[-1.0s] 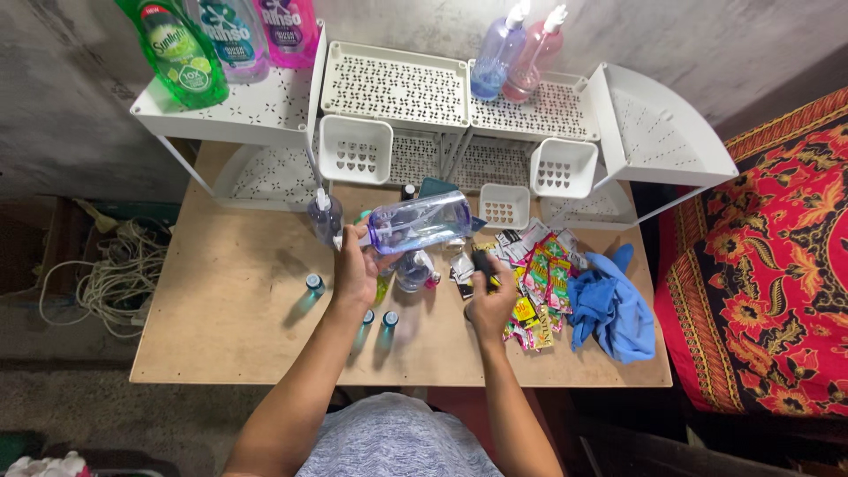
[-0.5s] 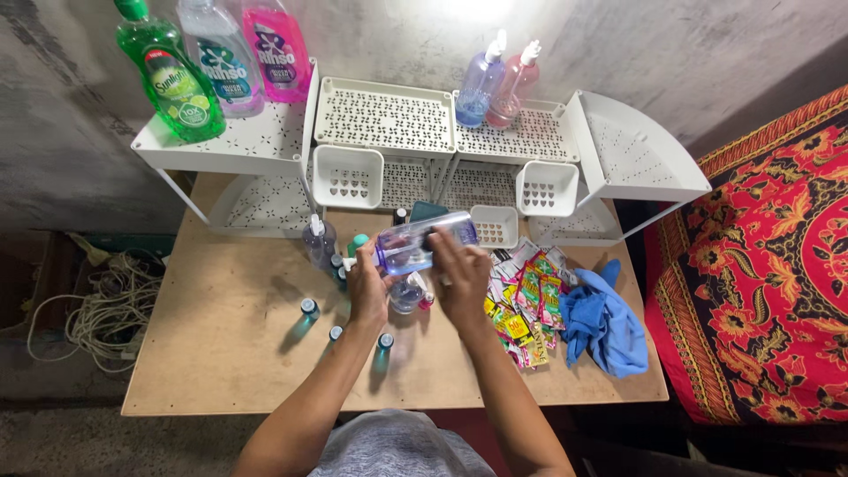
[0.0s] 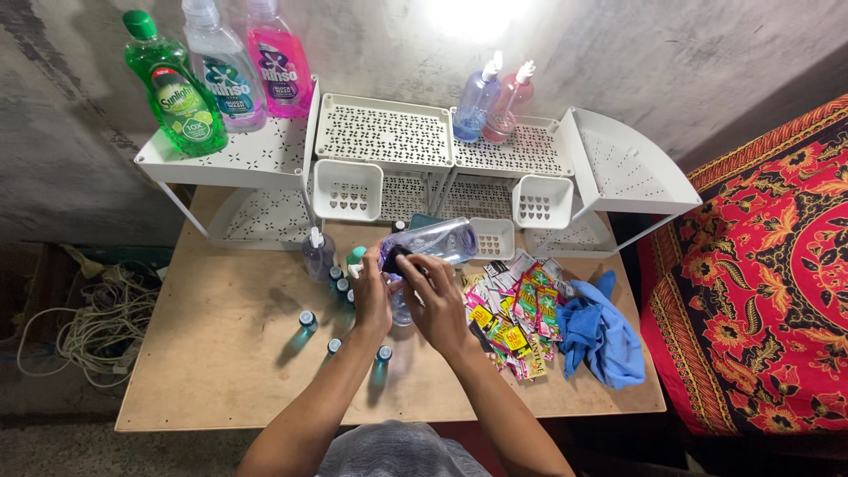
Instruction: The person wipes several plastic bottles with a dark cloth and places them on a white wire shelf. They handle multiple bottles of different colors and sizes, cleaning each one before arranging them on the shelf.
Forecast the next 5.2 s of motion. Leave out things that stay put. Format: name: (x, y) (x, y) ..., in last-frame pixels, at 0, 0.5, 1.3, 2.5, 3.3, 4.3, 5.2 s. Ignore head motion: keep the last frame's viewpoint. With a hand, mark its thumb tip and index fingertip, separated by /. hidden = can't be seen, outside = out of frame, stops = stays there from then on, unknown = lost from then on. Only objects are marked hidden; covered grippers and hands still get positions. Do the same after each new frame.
small dark wiping cloth: (395, 260) (439, 230) (386, 243) (410, 245) (394, 245) (479, 228) (464, 233)
right hand: (411, 282)/(407, 255) (441, 254)/(442, 225) (410, 278)/(395, 250) (421, 271)/(418, 242) (412, 275)/(400, 247) (482, 232)/(482, 211) (461, 253)/(464, 227)

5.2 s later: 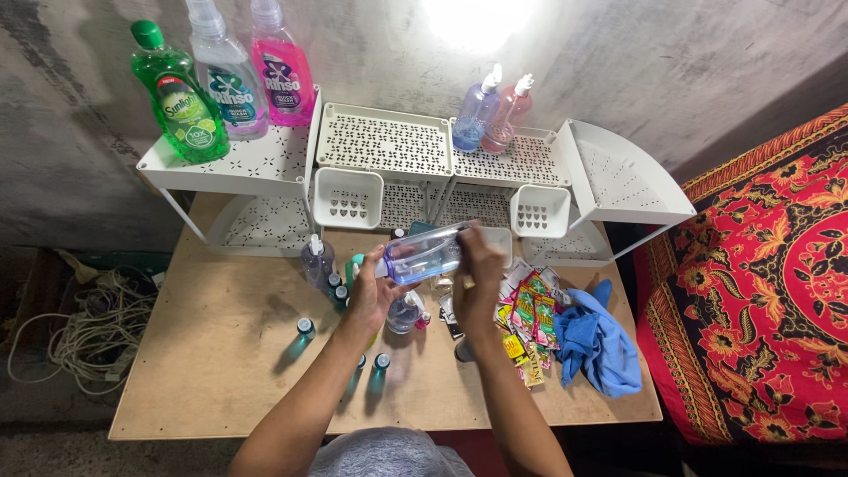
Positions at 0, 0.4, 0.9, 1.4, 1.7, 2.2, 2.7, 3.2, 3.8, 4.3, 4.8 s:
small dark wiping cloth: (466, 238) (473, 237) (399, 259) (434, 246) (451, 244) (397, 260) (466, 237) (478, 239) (444, 240) (393, 259) (463, 233)
left hand: (380, 249)/(403, 246) (377, 253)/(391, 245) (380, 253)/(395, 237) (387, 261)/(398, 238) (381, 263)/(396, 240) (377, 254)/(392, 240) (374, 251)/(399, 240) (379, 252)/(397, 250) (370, 250)/(385, 243) stops
right hand: (463, 258)/(466, 232) (474, 247)/(474, 224) (416, 286)/(405, 262) (431, 272)/(431, 244) (451, 257)/(453, 232) (416, 284)/(404, 259) (466, 260)/(467, 229) (480, 248)/(482, 221) (443, 261)/(446, 236) (409, 284)/(400, 258) (465, 255)/(469, 225)

